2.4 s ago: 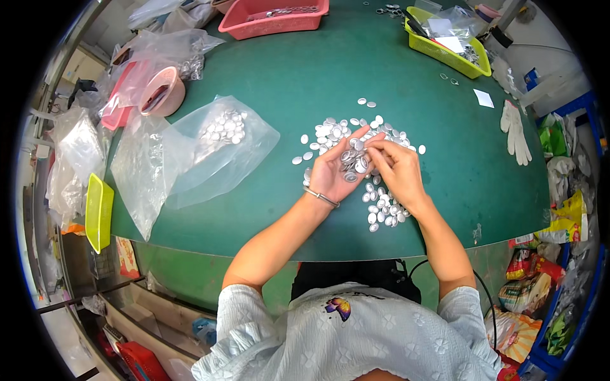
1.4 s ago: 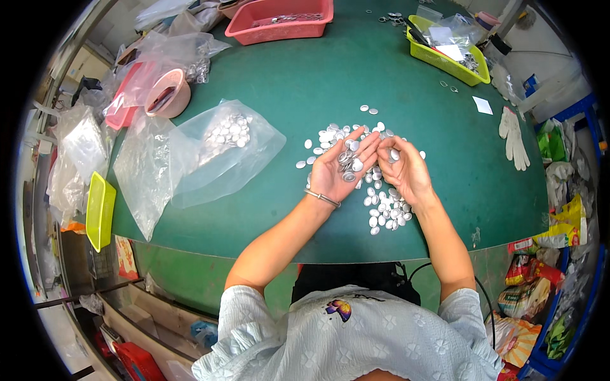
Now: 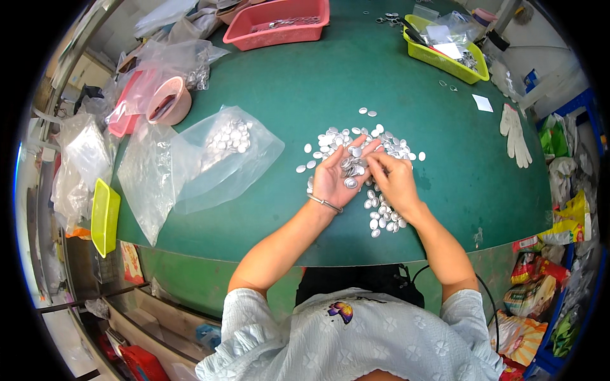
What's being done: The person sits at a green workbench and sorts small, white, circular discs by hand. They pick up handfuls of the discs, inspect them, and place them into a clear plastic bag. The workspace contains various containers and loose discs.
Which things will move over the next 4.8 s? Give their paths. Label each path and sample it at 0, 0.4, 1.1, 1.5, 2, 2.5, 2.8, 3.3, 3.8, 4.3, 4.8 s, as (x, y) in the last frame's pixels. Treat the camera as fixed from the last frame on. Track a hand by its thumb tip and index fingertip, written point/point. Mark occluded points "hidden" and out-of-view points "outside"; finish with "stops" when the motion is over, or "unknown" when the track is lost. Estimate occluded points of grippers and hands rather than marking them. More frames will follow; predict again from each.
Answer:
handful of white discs: (353, 168) (354, 168) (355, 174) (359, 179) (355, 175) (355, 179) (354, 180) (350, 176) stops
left hand: (341, 144)/(366, 135) (340, 144)/(366, 137) (342, 145)/(372, 141) (347, 147)/(374, 149) (351, 148)/(370, 139) (351, 152)/(370, 142) (351, 152)/(371, 144) (349, 151)/(364, 138) (348, 161)/(366, 139) (348, 165)/(364, 140) (342, 154)/(363, 141)
right hand: (368, 162)/(367, 157) (385, 147)/(374, 151) (391, 143)/(381, 144) (368, 162)/(366, 148) (403, 136)/(396, 145) (360, 175)/(360, 161) (360, 170)/(360, 161) (388, 143)/(384, 151) (389, 145)/(385, 151) (362, 171)/(358, 160) (396, 139)/(386, 143)

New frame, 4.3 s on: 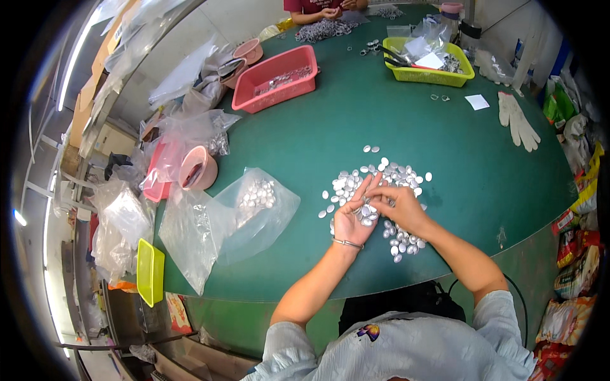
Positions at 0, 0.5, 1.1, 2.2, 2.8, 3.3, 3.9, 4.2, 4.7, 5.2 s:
left hand: (360, 202)/(372, 176) (353, 193)/(371, 177) (355, 190)/(372, 176) stops
right hand: (374, 204)/(370, 195) (396, 168)/(388, 174) (370, 208)/(370, 202) (396, 169)/(387, 181) (371, 206)/(371, 202) (381, 190)/(375, 192) (366, 218)/(368, 213) (378, 189)/(377, 195) (398, 165)/(390, 178) (365, 218)/(364, 204)

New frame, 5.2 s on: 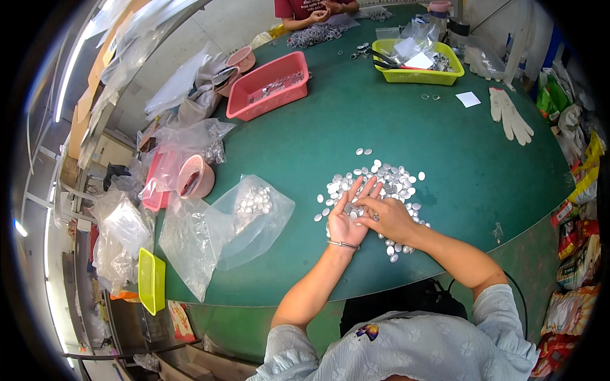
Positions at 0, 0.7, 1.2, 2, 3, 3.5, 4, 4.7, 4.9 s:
handful of white discs: (355, 212) (357, 214) (360, 214) (359, 214) (355, 211) (353, 211) (361, 215) (363, 217) (367, 222)
left hand: (345, 191)/(362, 176) (348, 192)/(367, 179) (350, 193)/(368, 181) (346, 191)/(368, 179) (343, 190)/(364, 176) (340, 189)/(361, 175) (346, 188)/(377, 179) (343, 190)/(379, 186) (345, 190)/(381, 191)
right hand: (360, 220)/(359, 206) (361, 212)/(364, 207) (370, 192)/(367, 199) (367, 201)/(367, 199) (364, 209)/(363, 202) (374, 195)/(373, 197) (366, 207)/(365, 200) (374, 193)/(367, 197) (366, 212)/(364, 205)

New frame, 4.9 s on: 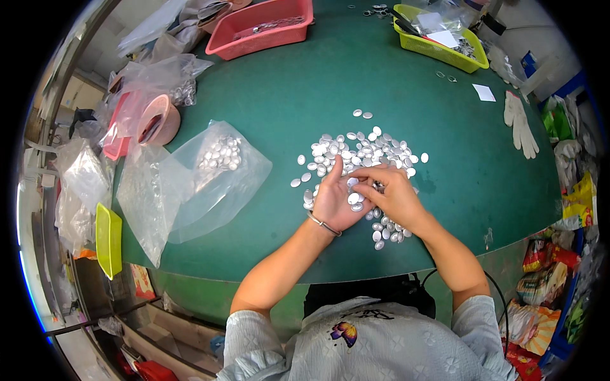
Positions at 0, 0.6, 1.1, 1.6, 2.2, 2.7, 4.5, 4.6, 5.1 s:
handful of white discs: (355, 197) hidden hidden hidden hidden hidden (340, 186) stops
left hand: (334, 155)/(377, 165) (359, 166)/(366, 170) (360, 167)/(366, 167) (356, 164)/(361, 165) (361, 165)/(365, 168) (324, 45)/(330, 51) (323, 154)/(352, 134) (322, 153)/(352, 133) (320, 152)/(356, 136)
right hand: (357, 186)/(355, 178) (375, 163)/(376, 172) (380, 156)/(375, 169) (373, 163)/(371, 169) (393, 140)/(382, 154) (390, 137)/(381, 150) (375, 159)/(370, 174) (378, 158)/(371, 173) (351, 191)/(349, 176)

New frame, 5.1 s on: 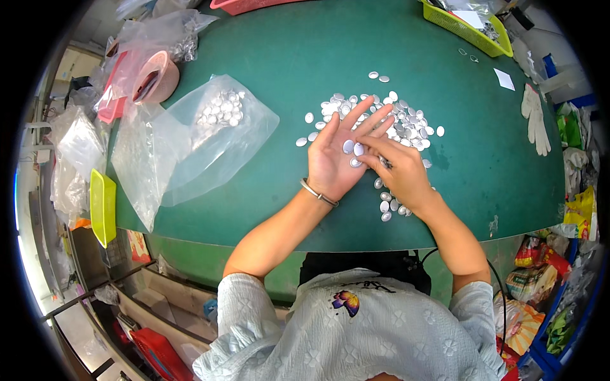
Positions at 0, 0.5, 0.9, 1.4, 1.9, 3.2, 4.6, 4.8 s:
handful of white discs: (355, 152) (355, 156) (399, 154) (398, 156) (398, 159) (392, 158) (200, 118) (201, 119)
left hand: (333, 110)/(373, 99) (337, 111)/(377, 102) (337, 111)/(378, 102) (334, 111)/(376, 101) (336, 111)/(379, 102) (352, 136)/(381, 132) (187, 107)/(193, 99) (182, 102)/(189, 97)
right hand: (363, 157)/(361, 140) (384, 138)/(377, 145) (393, 131)/(383, 143) (363, 161)/(362, 153) (387, 133)/(385, 149) (385, 129)/(379, 141) (395, 200)/(398, 172) (404, 183)/(420, 125)

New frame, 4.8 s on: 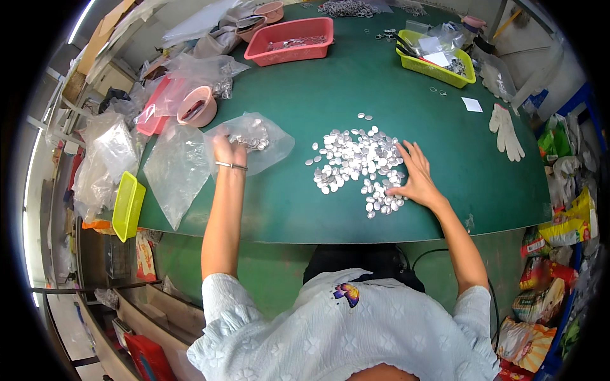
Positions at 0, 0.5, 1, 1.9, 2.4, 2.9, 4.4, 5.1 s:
handful of white discs: hidden hidden (367, 163) (380, 157) (357, 153) (355, 152) (369, 159) (373, 162)
left hand: (227, 125)/(230, 124) (324, 194)/(332, 184) (206, 272)/(196, 272) (350, 149)/(360, 145) (350, 134)/(364, 131) (346, 132)/(360, 126) (361, 160)/(365, 146) (347, 153)/(350, 146)
right hand: (387, 193)/(396, 147) (362, 176)/(364, 156) (364, 169)/(364, 159) (381, 135)/(369, 138) (353, 140)/(350, 137) (368, 127)/(362, 117) (376, 137)/(359, 131) (382, 142)/(365, 136)

